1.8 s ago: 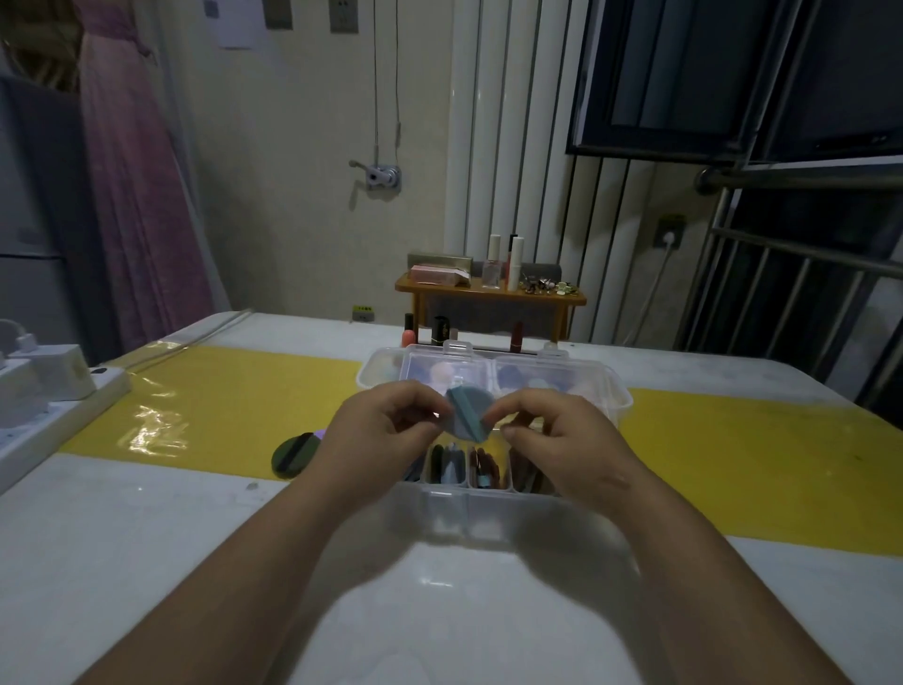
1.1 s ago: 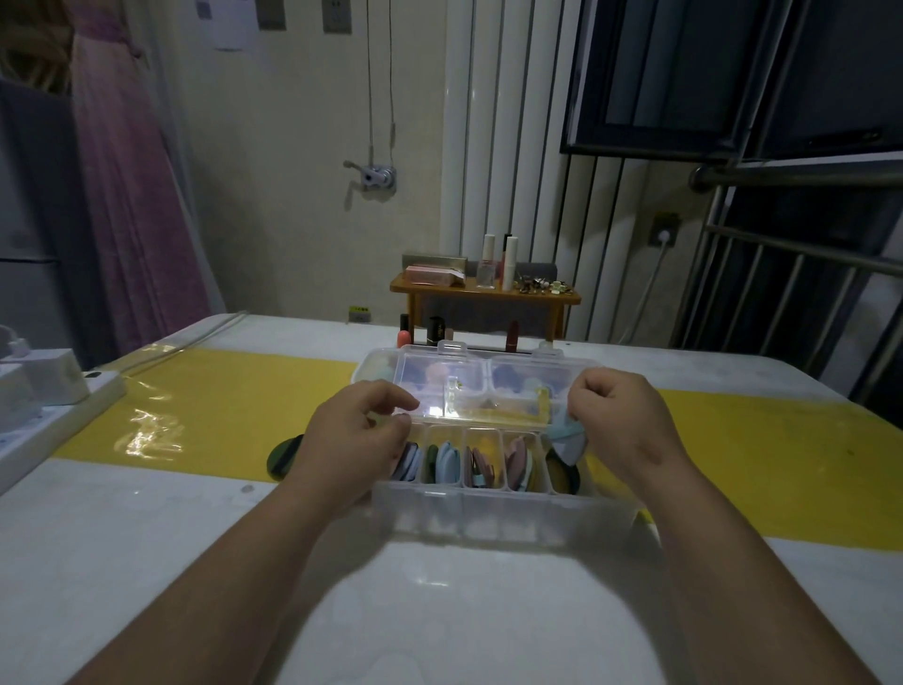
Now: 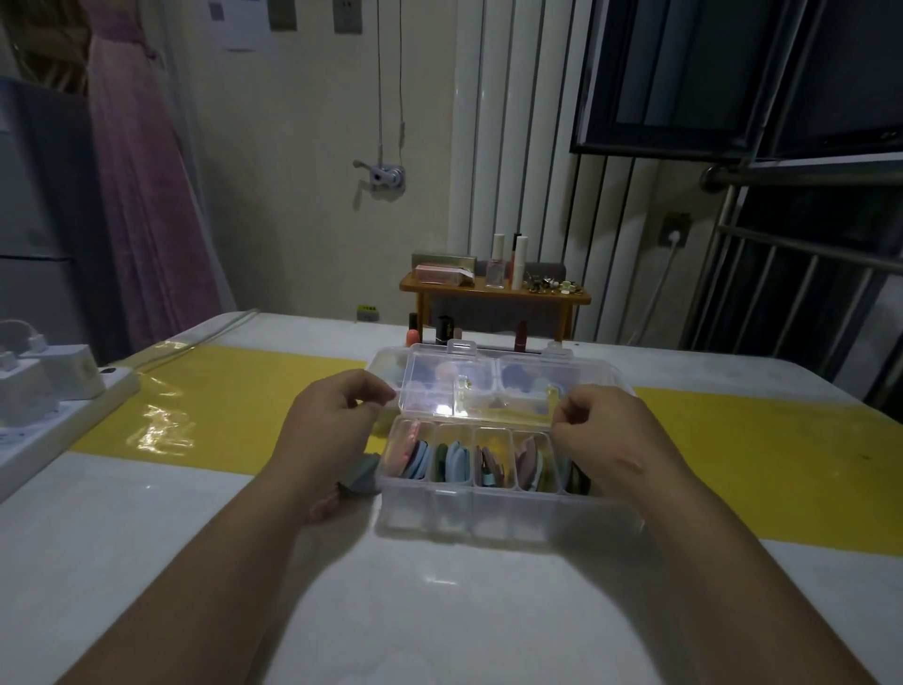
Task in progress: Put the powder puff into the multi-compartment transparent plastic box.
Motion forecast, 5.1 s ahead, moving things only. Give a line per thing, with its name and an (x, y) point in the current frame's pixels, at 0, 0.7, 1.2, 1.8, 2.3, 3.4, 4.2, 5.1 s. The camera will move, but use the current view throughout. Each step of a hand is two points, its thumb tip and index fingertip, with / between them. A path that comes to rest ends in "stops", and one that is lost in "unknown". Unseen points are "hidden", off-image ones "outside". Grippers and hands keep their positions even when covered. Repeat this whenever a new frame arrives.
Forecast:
blue powder puff with ribbon: (360, 475) (367, 472) (359, 425) (437, 404) (503, 402) (566, 468) hidden hidden
left hand: (368, 403)/(394, 397) (373, 475)/(370, 459) (352, 405)/(343, 403) (409, 401)/(413, 396) (401, 416)/(411, 408) (385, 422)/(391, 425) (371, 411)/(374, 414) (340, 446)/(346, 418)
right hand: (559, 429)/(553, 434) (521, 417)/(499, 409) (524, 411)/(505, 403) (506, 415)/(482, 402) (529, 395)/(513, 395) (583, 433)/(584, 439) (532, 425)/(531, 437) (527, 425)/(516, 429)

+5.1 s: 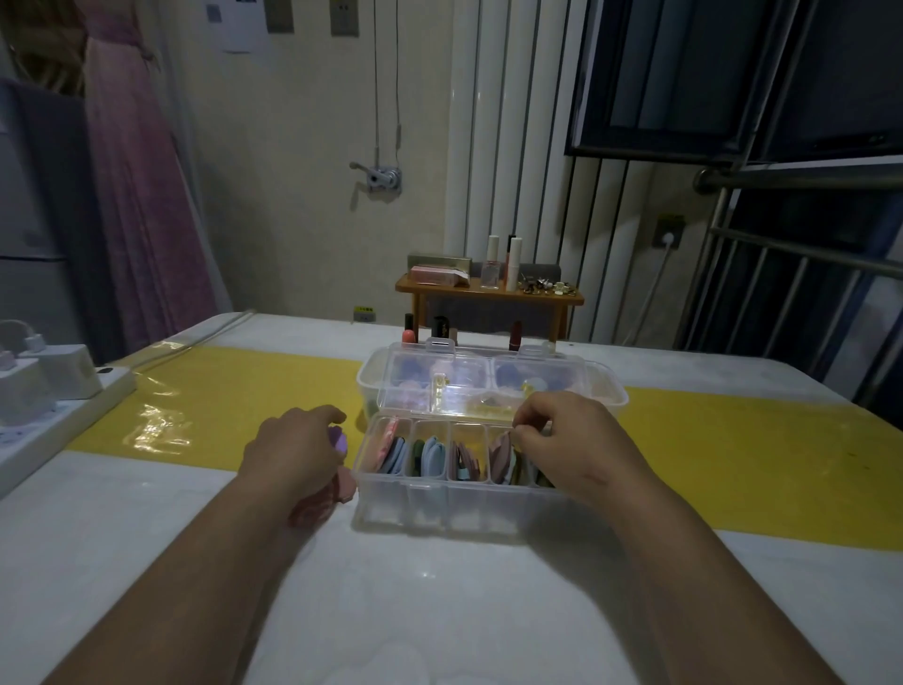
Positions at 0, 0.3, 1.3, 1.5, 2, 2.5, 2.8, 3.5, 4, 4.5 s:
purple powder puff: (337, 441) (336, 416) (353, 377) (392, 376) (453, 405) (538, 404) (554, 421) (556, 471) stops
dark green powder puff: (289, 451) (289, 451) (289, 451) hidden hidden hidden hidden hidden hidden (321, 458)
left hand: (337, 444)/(343, 416) (332, 415)/(346, 406) (341, 368)/(342, 354) (382, 376)/(363, 370) (420, 402)/(424, 395) (366, 421)/(384, 422) (348, 422)/(364, 423) (348, 420)/(363, 422) (343, 408)/(356, 414) (314, 433)/(335, 428)
right hand: (520, 422)/(509, 427) (521, 420)/(510, 426) (520, 415)/(509, 420) (515, 411)/(500, 409) (484, 413)/(463, 403) (563, 382)/(545, 395) (579, 391)/(561, 412) (555, 433)/(553, 452) (550, 435)/(543, 451) (511, 417)/(499, 427)

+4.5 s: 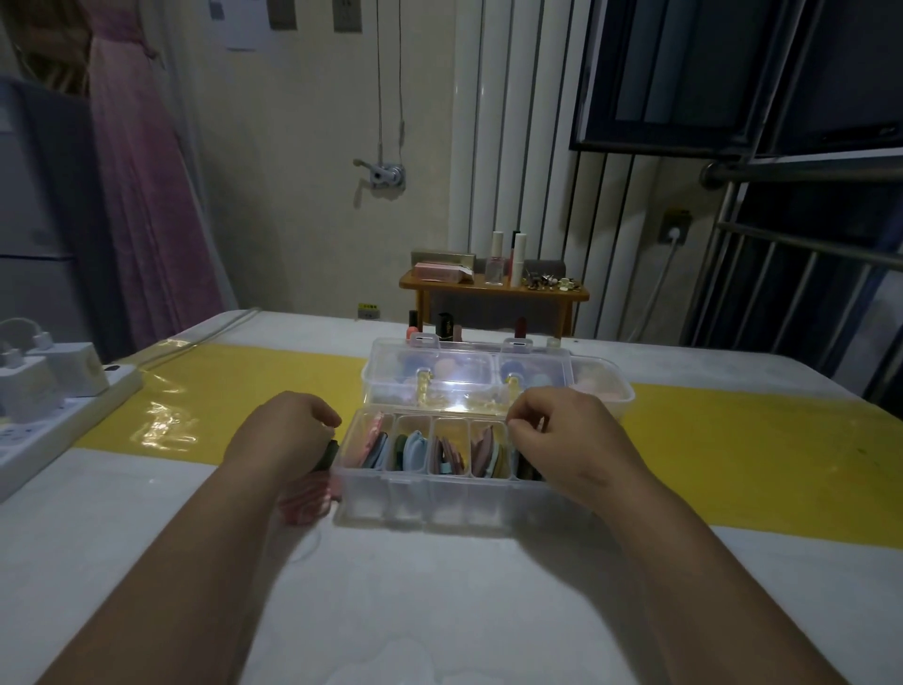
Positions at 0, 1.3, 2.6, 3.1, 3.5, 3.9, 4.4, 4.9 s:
dark green powder puff: (326, 455) (379, 374) (548, 406) (580, 451) hidden hidden hidden hidden
left hand: (319, 430)/(340, 425) (356, 373)/(362, 368) (349, 403)/(377, 397) (351, 406)/(378, 399) (347, 406)/(375, 397) (346, 404)/(372, 397) (316, 417)/(351, 406) (325, 452)/(332, 456)
right hand: (515, 414)/(504, 424) (508, 411)/(494, 408) (563, 387)/(555, 392) (573, 402)/(568, 418) (561, 431)/(551, 444) (559, 428)/(554, 439) (557, 414)/(542, 426) (521, 411)/(508, 418)

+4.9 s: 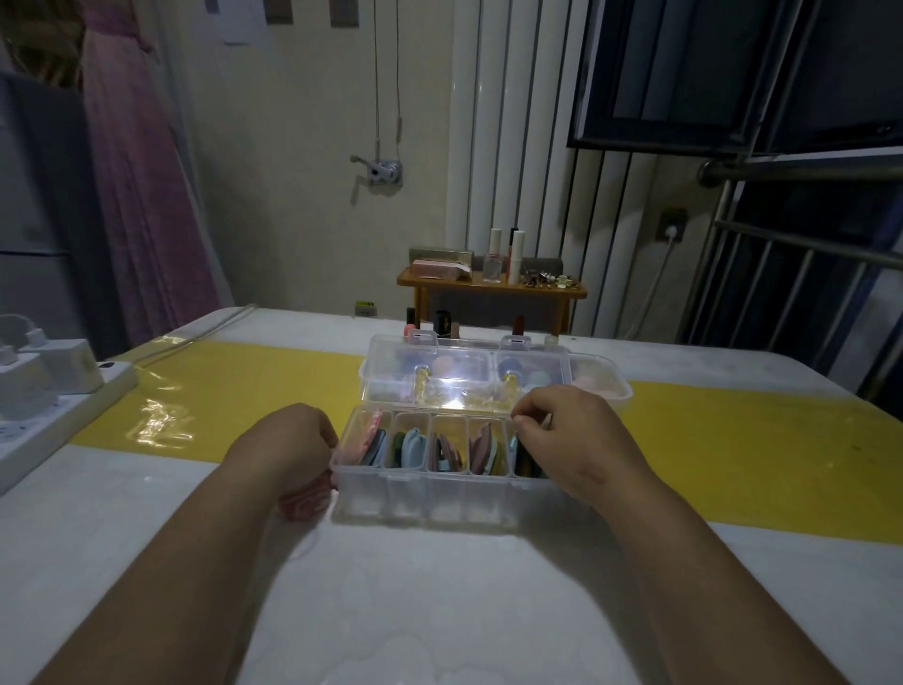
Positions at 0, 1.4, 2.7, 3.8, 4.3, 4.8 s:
dusty pink teardrop powder puff: hidden (448, 399) (570, 454) hidden hidden hidden
pink and white striped powder puff: (305, 501) (305, 501) (305, 501) (305, 501) (305, 497) (329, 416)
left hand: (323, 450)/(329, 454) (418, 404)/(424, 396) (417, 415)/(440, 410) (311, 424)/(344, 421) (303, 474)/(329, 469) (317, 395)/(328, 395)
right hand: (519, 409)/(506, 415) (485, 410)/(454, 402) (563, 383)/(567, 434) (522, 401)/(510, 414) stops

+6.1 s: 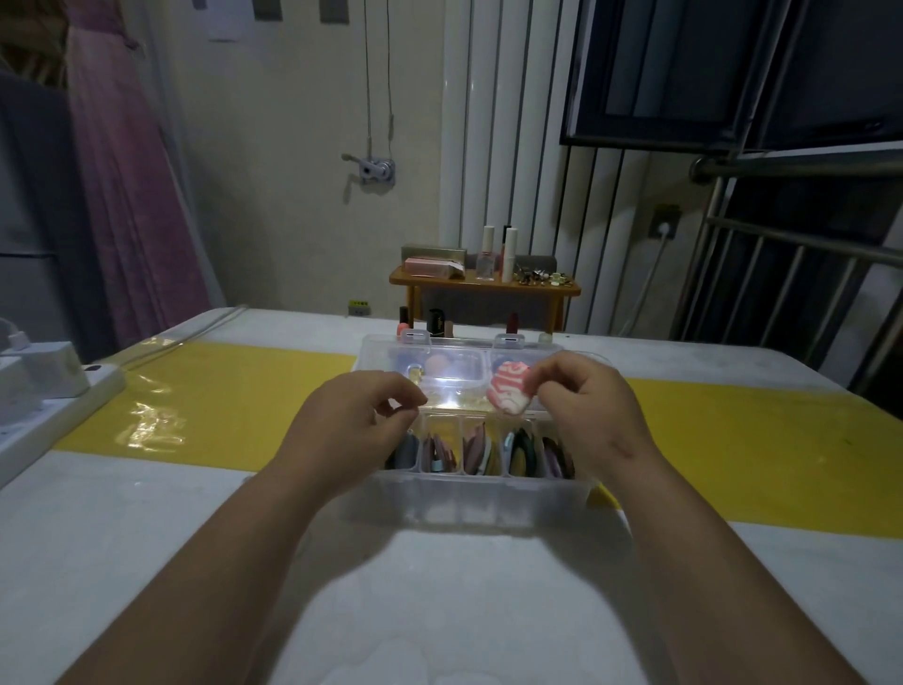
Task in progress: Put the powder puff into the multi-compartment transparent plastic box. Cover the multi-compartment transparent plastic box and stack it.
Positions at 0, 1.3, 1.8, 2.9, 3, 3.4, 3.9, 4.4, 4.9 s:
pink and white striped powder puff: (512, 387) (456, 429) hidden hidden (449, 454) (460, 442) stops
left hand: (413, 402)/(426, 399) (422, 435)/(460, 437) (423, 440)/(456, 442) (392, 406)/(419, 411) (377, 402)/(408, 402) (366, 396)/(365, 361) (376, 401)/(367, 361) (358, 340)/(376, 341) (375, 383)/(372, 392)
right hand: (542, 385)/(519, 389) (467, 413)/(456, 412) (445, 425)/(434, 413) (447, 433)/(439, 435) (455, 425)/(442, 432) (547, 397)/(538, 398) (550, 403)/(554, 392) (582, 332)/(567, 346) (562, 395)/(542, 385)

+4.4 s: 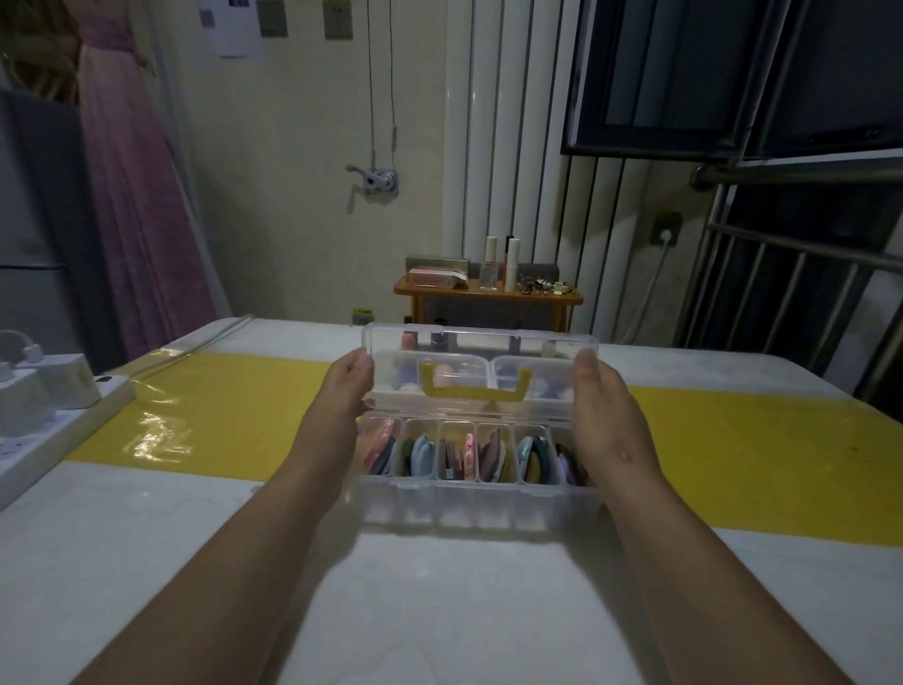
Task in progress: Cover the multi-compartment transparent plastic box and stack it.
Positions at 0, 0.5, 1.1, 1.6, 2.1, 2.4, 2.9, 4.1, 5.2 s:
pink and white striped powder puff: (470, 455) (470, 455) (470, 455) (470, 455) (470, 455) (470, 455) (465, 404) (497, 348) (495, 343)
transparent multi-compartment box with yellow handle: (476, 483) (475, 477) (474, 474) (473, 473) (473, 471) (472, 469) (469, 421) (501, 360) (500, 354)
left hand: (364, 351)/(382, 352) (381, 393)/(378, 402) (396, 429)/(402, 418) (430, 451)/(420, 406) (417, 494)/(394, 392) (388, 501)/(366, 382) (383, 432)/(380, 402) (431, 428)/(426, 385) (408, 417)/(377, 367)
right hand: (585, 342)/(570, 355) (566, 404)/(546, 394) (513, 441)/(514, 408) (508, 454)/(506, 406) (512, 503)/(538, 400) (551, 523)/(537, 400) (545, 467)/(544, 372) (579, 414)/(577, 382) (585, 406)/(604, 388)

